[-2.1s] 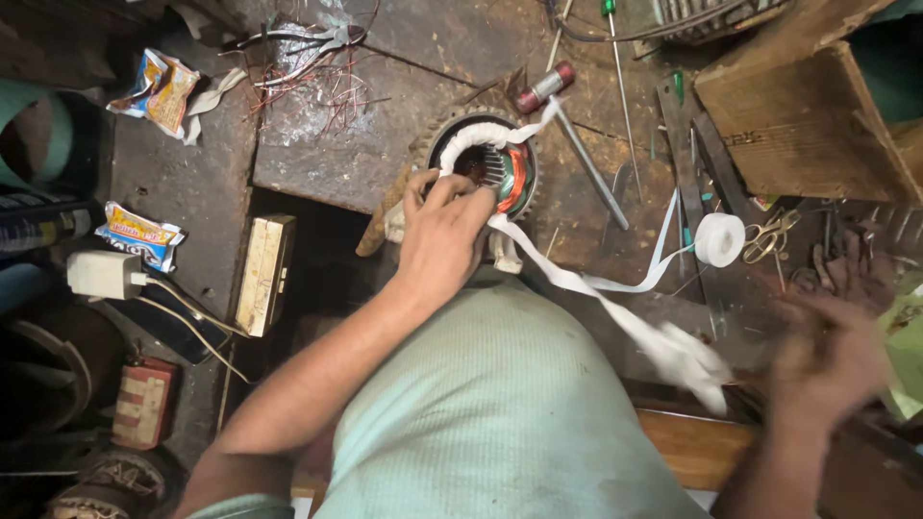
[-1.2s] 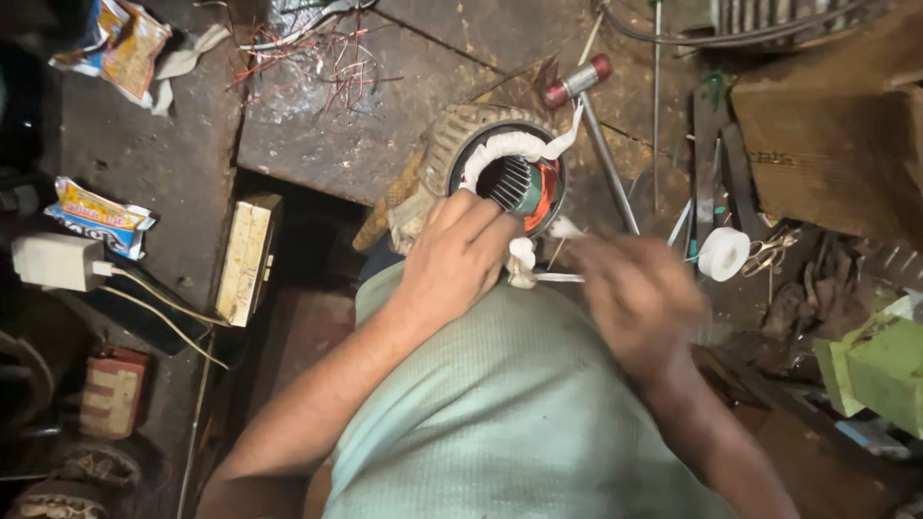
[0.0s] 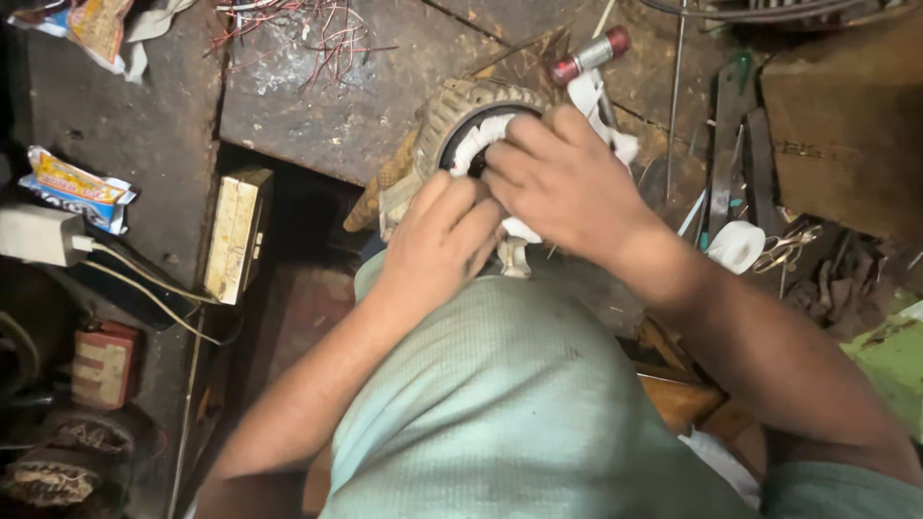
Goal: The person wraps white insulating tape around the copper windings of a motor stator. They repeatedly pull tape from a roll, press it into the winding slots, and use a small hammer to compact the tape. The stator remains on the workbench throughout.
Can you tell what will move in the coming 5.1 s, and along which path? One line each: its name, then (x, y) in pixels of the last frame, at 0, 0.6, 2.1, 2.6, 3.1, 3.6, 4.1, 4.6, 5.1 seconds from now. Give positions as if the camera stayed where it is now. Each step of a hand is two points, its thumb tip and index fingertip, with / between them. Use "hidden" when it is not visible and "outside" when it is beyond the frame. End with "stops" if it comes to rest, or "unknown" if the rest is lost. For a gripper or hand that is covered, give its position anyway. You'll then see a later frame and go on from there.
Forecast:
motor stator with copper windings: (476, 144) (503, 149) (517, 154) (509, 163) (509, 163) (506, 147) (509, 150) (496, 143) (496, 143)
small red-tipped hammer: (604, 98) (604, 98) (604, 98) (604, 98) (706, 132) (614, 184) (596, 134) (642, 87) (636, 122)
strip of white insulating tape: (591, 115) (538, 204) (598, 414) (604, 348) (508, 275) (503, 271) (493, 275) (460, 267) (591, 264)
left hand: (502, 230)/(499, 213) (510, 204)/(500, 191) (533, 217)/(531, 194) (458, 236)/(483, 240) (478, 191)/(492, 215) (480, 194)/(490, 214) (482, 202)/(483, 218) (455, 179)/(457, 205) (590, 281)/(584, 264)
right hand: (516, 189)/(511, 175) (526, 261)/(535, 260) outside (864, 366)/(643, 366) (707, 183)/(696, 131) (666, 222)/(626, 196) (621, 181)/(590, 131) (649, 105)/(655, 59) (554, 218)/(523, 231)

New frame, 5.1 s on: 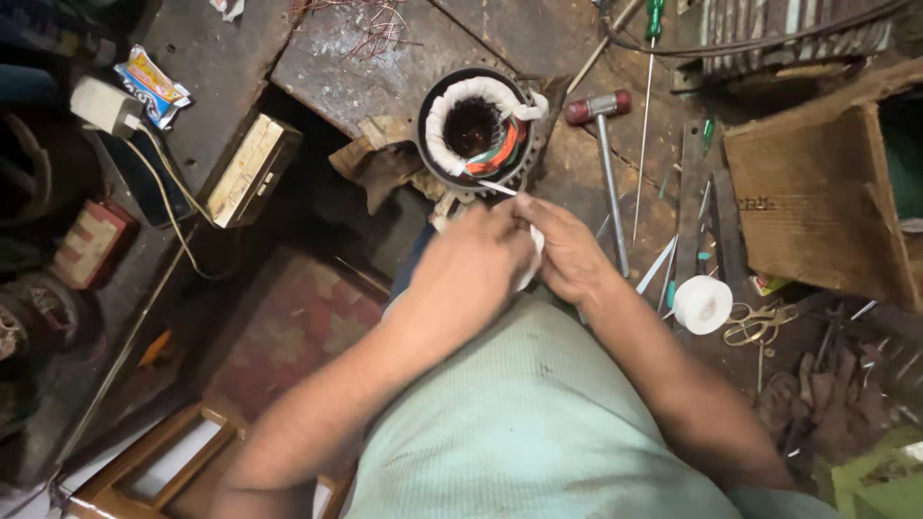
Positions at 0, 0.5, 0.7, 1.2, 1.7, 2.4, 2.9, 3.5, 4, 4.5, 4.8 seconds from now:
strip of white insulating tape: (531, 245) (517, 250) (526, 213) (505, 218) (505, 251) (489, 256) (514, 232) (520, 163) (641, 253) (667, 249) (700, 224)
left hand: (522, 253)/(520, 235) (500, 171)/(486, 157) (496, 162)/(490, 157) (469, 229)/(469, 200) (466, 260)/(481, 233) (449, 222)/(466, 198) (448, 216)/(467, 192) (484, 182)/(477, 144) (473, 167)/(482, 143) (486, 167)/(477, 149) (487, 165)/(479, 152)
right hand: (506, 197)/(479, 208) (518, 186)/(489, 209) (517, 114)/(485, 145) (501, 232)/(487, 239) (485, 234)/(482, 209) (487, 235)/(491, 218) (507, 207)/(502, 194) (509, 159)/(511, 139) (772, 350)/(761, 332) (845, 368)/(877, 339) (898, 306)/(920, 291)

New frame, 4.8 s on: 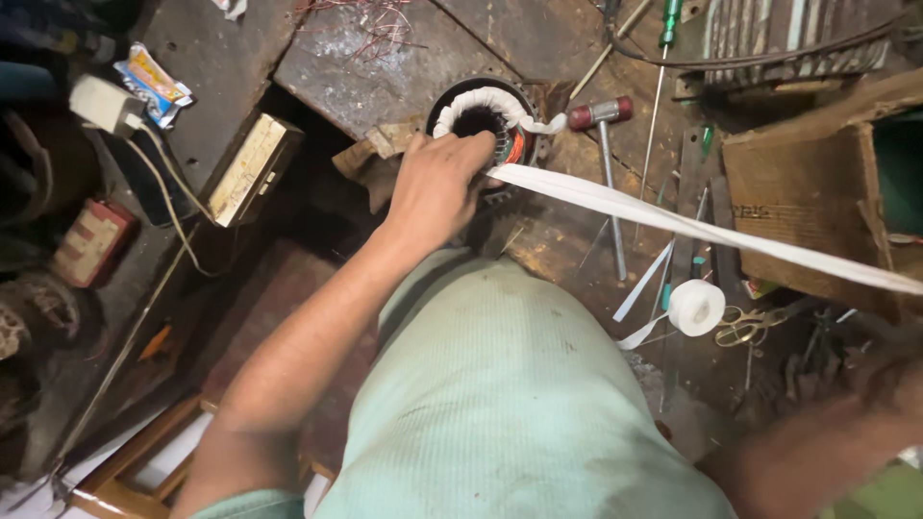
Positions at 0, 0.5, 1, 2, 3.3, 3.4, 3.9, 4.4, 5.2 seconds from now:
motor stator with copper windings: (486, 127) (482, 129) (481, 131) (477, 135) (474, 112) (473, 111) (490, 127) (491, 124) (481, 123)
strip of white insulating tape: (692, 228) (552, 222) (525, 158) (535, 124) (525, 92) (526, 92) (479, 158) (546, 218) (518, 216)
left hand: (491, 172)/(484, 159) (484, 174)/(489, 160) (479, 198)/(487, 170) (472, 204)/(484, 186) (486, 156)/(476, 121) (478, 158)/(475, 125) (486, 148)/(489, 125) (499, 182)/(497, 152) (488, 175)/(479, 138)
right hand: (876, 311)/(897, 297) (642, 140)/(627, 118) (580, 165)/(577, 149) (540, 167)/(515, 134) (494, 204)/(471, 193) (479, 193)/(457, 188) (484, 222)/(474, 186) (606, 257)/(599, 227) (541, 230)/(558, 242)

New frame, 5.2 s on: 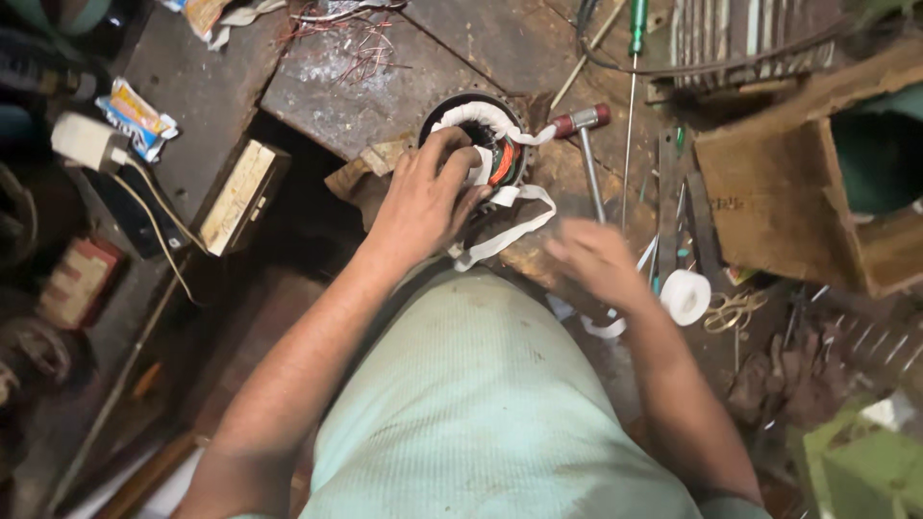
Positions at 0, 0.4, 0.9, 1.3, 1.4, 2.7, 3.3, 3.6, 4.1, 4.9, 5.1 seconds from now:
small red-tipped hammer: (591, 170) (591, 170) (591, 170) (591, 170) (591, 170) (574, 213) (556, 184) (541, 169) (587, 82) (588, 154) (588, 154)
strip of white insulating tape: (519, 228) (502, 253) (554, 245) (536, 282) (538, 279) (487, 226) (487, 230) (487, 233) (475, 241) (488, 239) (490, 221)
left hand: (488, 190)/(477, 156) (495, 185)/(479, 157) (485, 187)/(489, 154) (490, 195)/(479, 160) (487, 207)/(477, 165) (472, 264)/(479, 239) (471, 272)/(478, 250) (471, 272)/(477, 242) (405, 245)/(414, 219) (474, 186)/(480, 163) (481, 196)/(469, 182)
right hand: (543, 240)/(558, 250) (504, 206)/(527, 181) (577, 279)/(575, 285) (557, 305)/(573, 304) (565, 309)/(575, 315) (573, 219)/(540, 204) (591, 208)/(548, 189) (554, 173)/(526, 152) (582, 98)/(563, 59) (494, 150)/(476, 179) (499, 132)/(478, 161)

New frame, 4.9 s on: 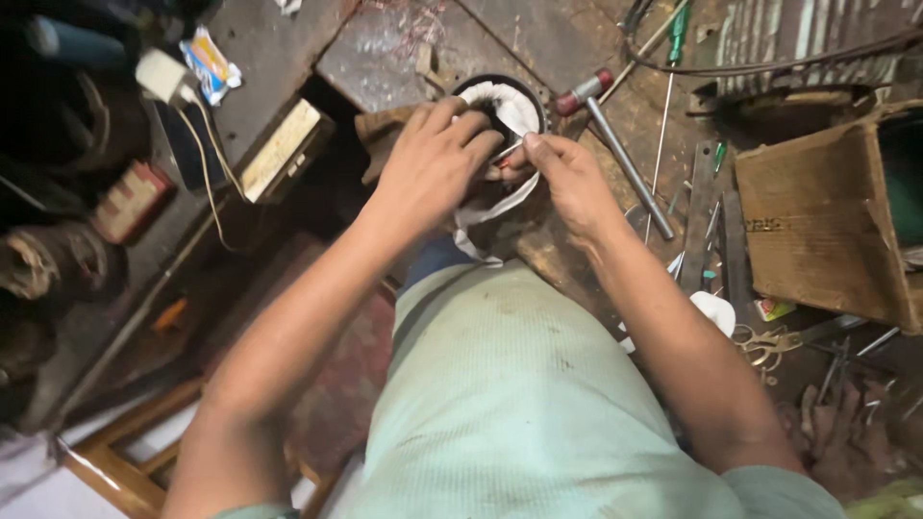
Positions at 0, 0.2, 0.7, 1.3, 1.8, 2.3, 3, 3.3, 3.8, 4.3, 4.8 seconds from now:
strip of white insulating tape: (498, 209) (503, 192) (450, 243) (448, 241) (450, 246) (505, 208) (529, 312) (549, 312) (591, 283) (540, 170) (519, 174)
left hand: (490, 152)/(499, 131) (499, 169)/(490, 154) (436, 230)/(455, 205) (426, 212)/(447, 188) (424, 194)/(445, 184) (445, 182)/(478, 161) (472, 175)/(482, 171) (463, 177)/(473, 175) (473, 179)/(469, 171) (467, 182)/(488, 165) (464, 184)/(484, 168)
right hand: (515, 118)/(495, 148) (522, 102)/(500, 132) (450, 279)/(446, 276) (457, 229)/(464, 216) (461, 223)/(462, 208) (504, 192)/(523, 187) (564, 422)/(571, 413) (648, 428)/(681, 413) (719, 401)/(734, 363) (563, 173)/(568, 151) (542, 191)/(555, 169)

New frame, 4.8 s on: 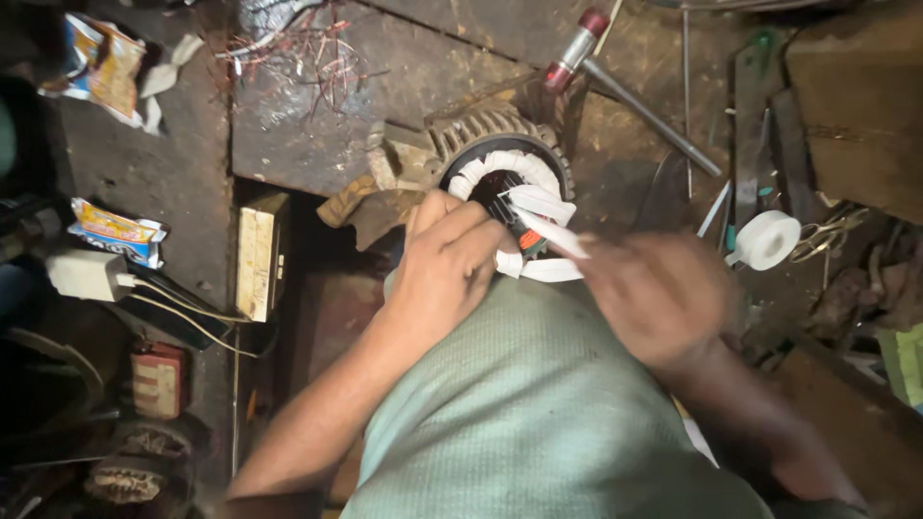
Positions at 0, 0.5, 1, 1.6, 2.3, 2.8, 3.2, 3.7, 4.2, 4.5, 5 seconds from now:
motor stator with copper windings: (498, 187) (491, 184) (496, 187) (475, 181) (516, 195) (514, 201) (496, 188) (502, 193) stops
small red-tipped hammer: (635, 101) (635, 101) (635, 101) (635, 101) (635, 101) (635, 101) (635, 101) (635, 101) (628, 87) (684, 143) (658, 182)
strip of white insulating tape: (551, 245) (532, 218) (531, 227) (517, 265) (579, 373) (546, 286) (588, 351) (600, 347) (508, 257) (524, 272) (525, 279)
left hand: (487, 262)/(505, 247) (509, 264)/(491, 279) (508, 265)/(492, 274) (495, 250)/(498, 231) (526, 228)/(507, 217) (506, 247)/(501, 209) (479, 250)/(490, 216) (504, 267)/(490, 251) (440, 248)/(473, 256) (470, 229)/(480, 256) (473, 228)/(487, 254)
right hand: (583, 251)/(596, 237) (564, 246)/(553, 219) (562, 251)/(554, 226) (504, 214)/(508, 203) outside (559, 337)/(544, 316) (584, 364)/(565, 370) (606, 429)/(605, 405) (677, 130)/(691, 84) (691, 210)/(693, 154) (682, 246)/(634, 232)

